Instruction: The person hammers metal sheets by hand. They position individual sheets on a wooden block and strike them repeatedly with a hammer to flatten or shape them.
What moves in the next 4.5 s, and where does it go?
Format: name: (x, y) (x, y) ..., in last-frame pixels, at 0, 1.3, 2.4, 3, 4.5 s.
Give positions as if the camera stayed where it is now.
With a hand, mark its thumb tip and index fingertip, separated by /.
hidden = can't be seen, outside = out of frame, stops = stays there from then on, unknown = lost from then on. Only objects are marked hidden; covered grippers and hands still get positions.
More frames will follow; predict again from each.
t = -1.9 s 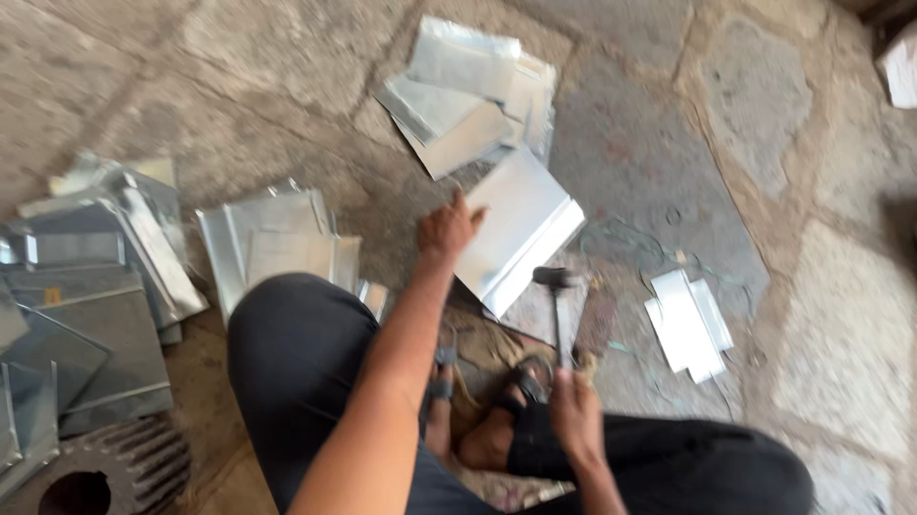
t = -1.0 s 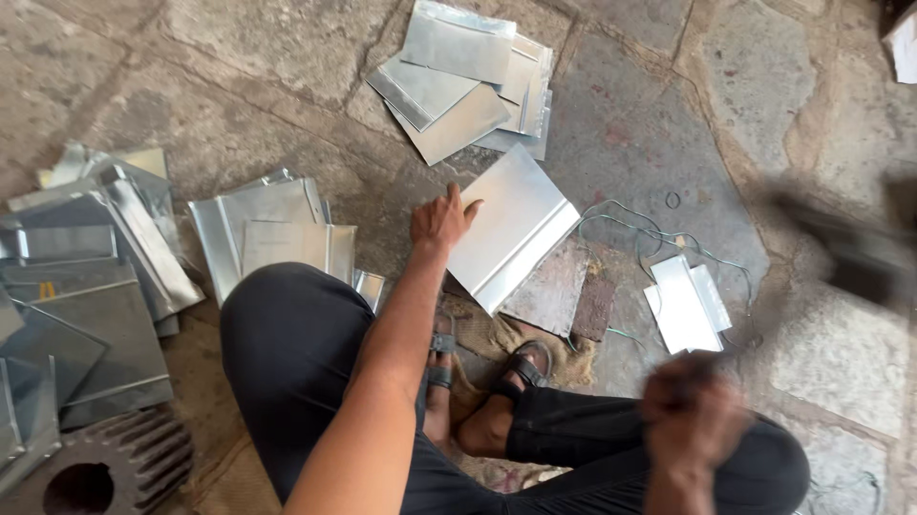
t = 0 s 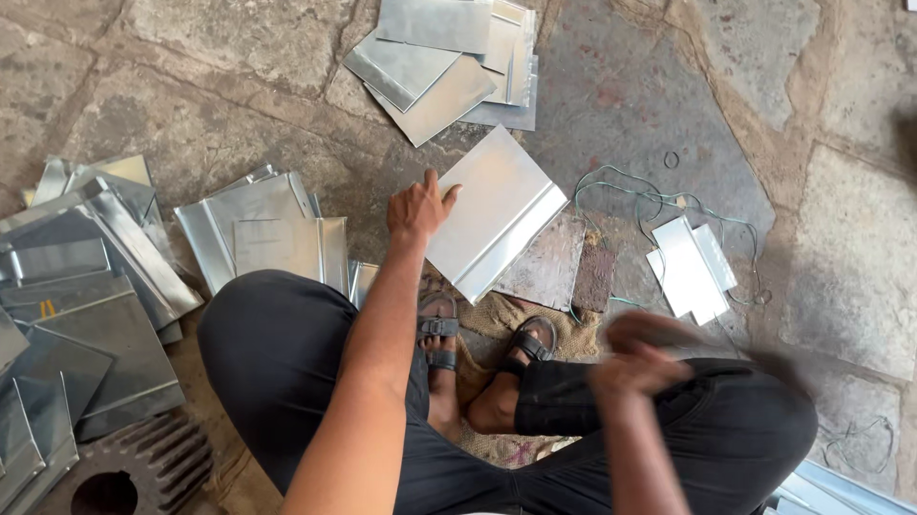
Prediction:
hammer: (716, 348) (844, 379) (647, 246) (601, 269) (629, 264)
silver metal sheet with folded seam: (493, 213) (490, 225) (493, 227) (491, 241) (495, 236)
left hand: (455, 192)/(428, 191) (456, 196)/(429, 192) (461, 202)/(434, 194) (458, 205)/(432, 201) (477, 232)/(433, 179)
right hand: (628, 328)/(617, 327) (763, 358)/(736, 321) (641, 315)/(622, 327) (597, 317)/(587, 326) (621, 323)/(608, 327)

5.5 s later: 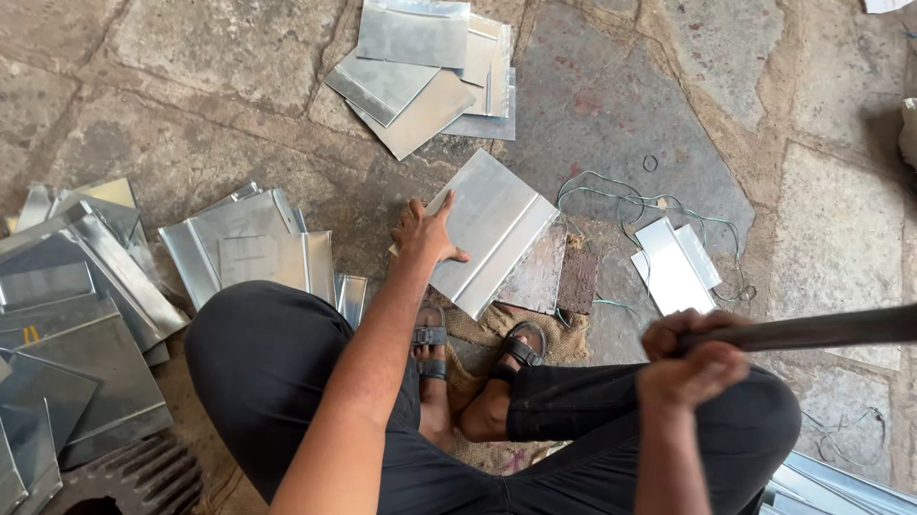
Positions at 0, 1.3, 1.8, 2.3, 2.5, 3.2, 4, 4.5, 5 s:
hammer: (817, 330) (810, 321) (634, 253) (560, 263) (650, 251) (613, 246) (800, 293) (605, 275) (560, 291)
silver metal sheet with folded seam: (484, 232) (484, 220) (485, 217) (482, 210) (488, 207) (487, 215) (487, 212) (482, 211) (486, 204)
right hand: (718, 350)/(678, 336) (732, 356)/(702, 341) (628, 326)/(609, 338) (574, 316)/(561, 331) (634, 321)/(614, 332) (618, 328)/(600, 337) (731, 354)/(699, 344) (597, 331)/(581, 343) (573, 337)/(564, 346)

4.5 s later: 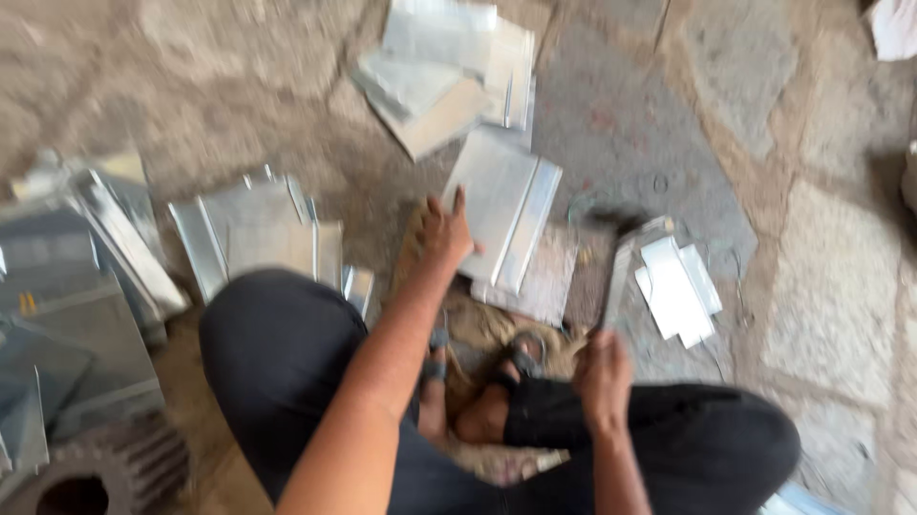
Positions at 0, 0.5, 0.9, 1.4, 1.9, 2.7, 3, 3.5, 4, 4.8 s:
hammer: (618, 279) (571, 291) (810, 348) (628, 285) (566, 314) (569, 306) (635, 304) (561, 295) (578, 298) (644, 286)
silver metal sheet with folded seam: (497, 209) (502, 201) (500, 203) (503, 199) (500, 198) (499, 196) (498, 202) (492, 214) outside outside
silver metal sheet with folded seam: (284, 253) (284, 253) (284, 253) (284, 253) (284, 253) (284, 253) (284, 253) (284, 253) (284, 253) (499, 261)
left hand: (484, 246)/(458, 178) (488, 242)/(459, 177) (489, 238)/(458, 175) (486, 239)/(459, 177) (486, 239)/(456, 176) (483, 237)/(459, 177) (480, 237)/(458, 177) (474, 239)/(435, 194) (522, 215)/(526, 206) (502, 303)/(521, 254)
right hand: (606, 332)/(589, 343) (581, 337)/(570, 346) (720, 370)/(685, 361) (629, 360)/(614, 375) (567, 365)/(559, 381) (578, 374)/(566, 391) (599, 351)/(584, 356) (545, 354)/(553, 347) (570, 341)/(562, 342) (611, 344)/(609, 329)

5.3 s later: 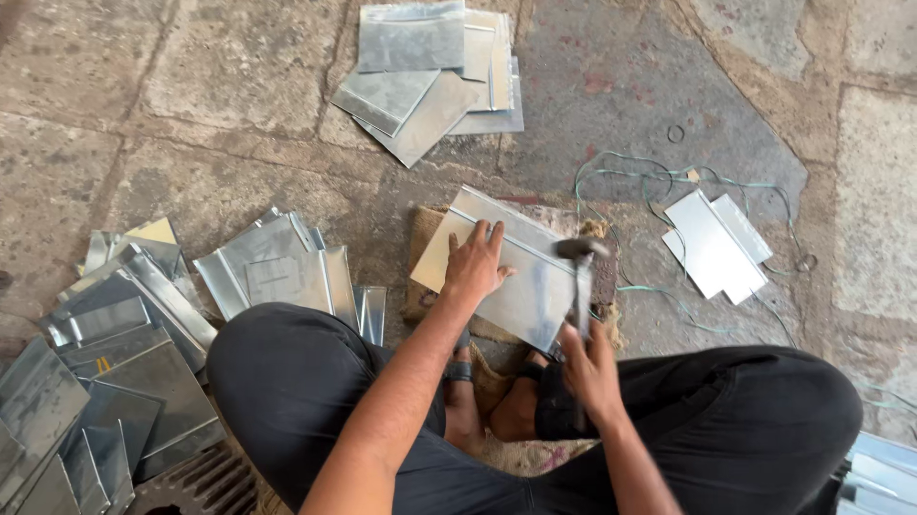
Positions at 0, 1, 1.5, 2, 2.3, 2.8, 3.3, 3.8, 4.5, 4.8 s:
hammer: (583, 293) (572, 290) (578, 295) (642, 235) (605, 219) (592, 238) (589, 255) (575, 260) (609, 243) (614, 258)
silver metal sheet with folded seam: (497, 267) (486, 272) (495, 288) (487, 295) (484, 288) (489, 294) (499, 290) (488, 273) (492, 266) (490, 260)
left hand: (512, 277)/(498, 228) (501, 251)/(492, 224) (513, 279)/(494, 217) (518, 311)/(505, 230) (513, 314)/(502, 226) (520, 305)/(504, 223) (522, 278)/(509, 215) (522, 307)/(506, 219) stops
right hand: (570, 333)/(565, 329) (555, 322)/(563, 325) (575, 323)/(566, 334) (612, 268)/(600, 271) (606, 265)/(599, 273) (595, 271)/(590, 274) (588, 288)/(590, 296) (582, 285)/(588, 288) (608, 291)/(601, 301) (597, 298)/(591, 309)

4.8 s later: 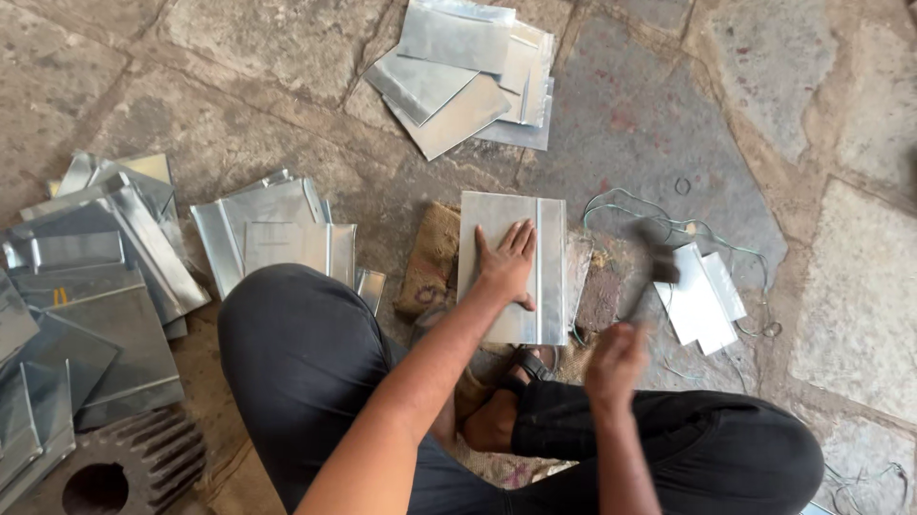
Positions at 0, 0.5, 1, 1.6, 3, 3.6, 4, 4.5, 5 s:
hammer: (640, 290) (689, 301) (677, 282) (661, 296) (646, 302) (716, 315) (642, 307) (611, 309) (609, 317)
silver metal sheet with folded seam: (512, 267) (512, 266) (514, 255) (513, 250) (511, 240) (514, 230) (504, 215) (509, 226) (513, 232)
left hand: (532, 320)/(532, 234) (537, 286)/(535, 236) (537, 317)/(531, 235) (537, 323)/(531, 229) (529, 324)/(532, 234) (535, 301)/(539, 229) (531, 287)/(534, 222) (544, 279)/(531, 219) (542, 289)/(538, 233)
right hand: (618, 325)/(606, 335) (646, 330)/(631, 334) (640, 318)/(624, 327) (625, 313)/(611, 322) (641, 350)/(620, 364) (685, 354)/(658, 362) (637, 357)/(618, 373) (605, 342)/(598, 357) (609, 347)/(595, 358)

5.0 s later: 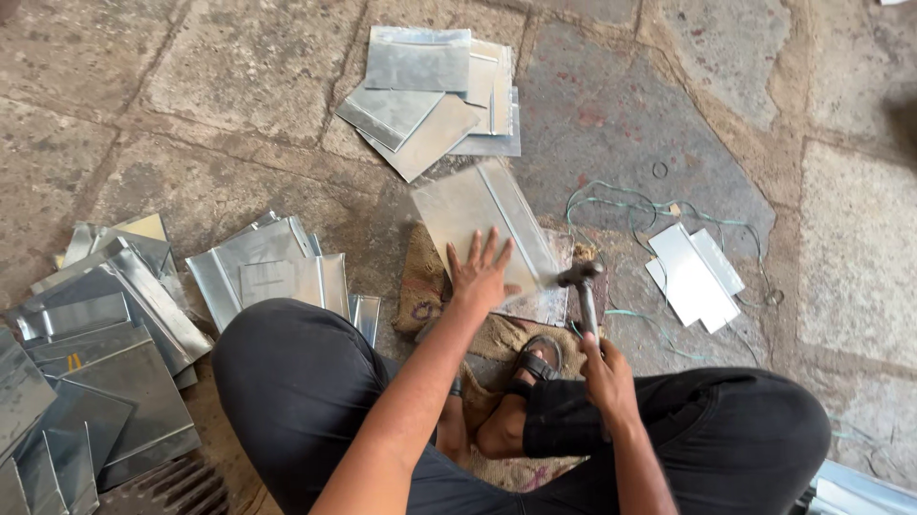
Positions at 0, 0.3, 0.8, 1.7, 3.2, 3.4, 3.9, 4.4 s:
hammer: (587, 308) (589, 301) (585, 302) (721, 354) (660, 253) (694, 312) (771, 329) (670, 277)
silver metal sheet with folded seam: (486, 236) (493, 241) (485, 237) (491, 231) (495, 218) (495, 229) stops
left hand: (521, 289)/(510, 234) (518, 298)/(504, 236) (504, 258)/(504, 227) stops
right hand: (590, 337)/(580, 350) (582, 335)/(578, 344) (585, 341)/(574, 357) (653, 358)/(628, 352) (649, 314)/(633, 334) (640, 336)/(618, 341) (691, 353)/(660, 348) (652, 332)/(631, 343)

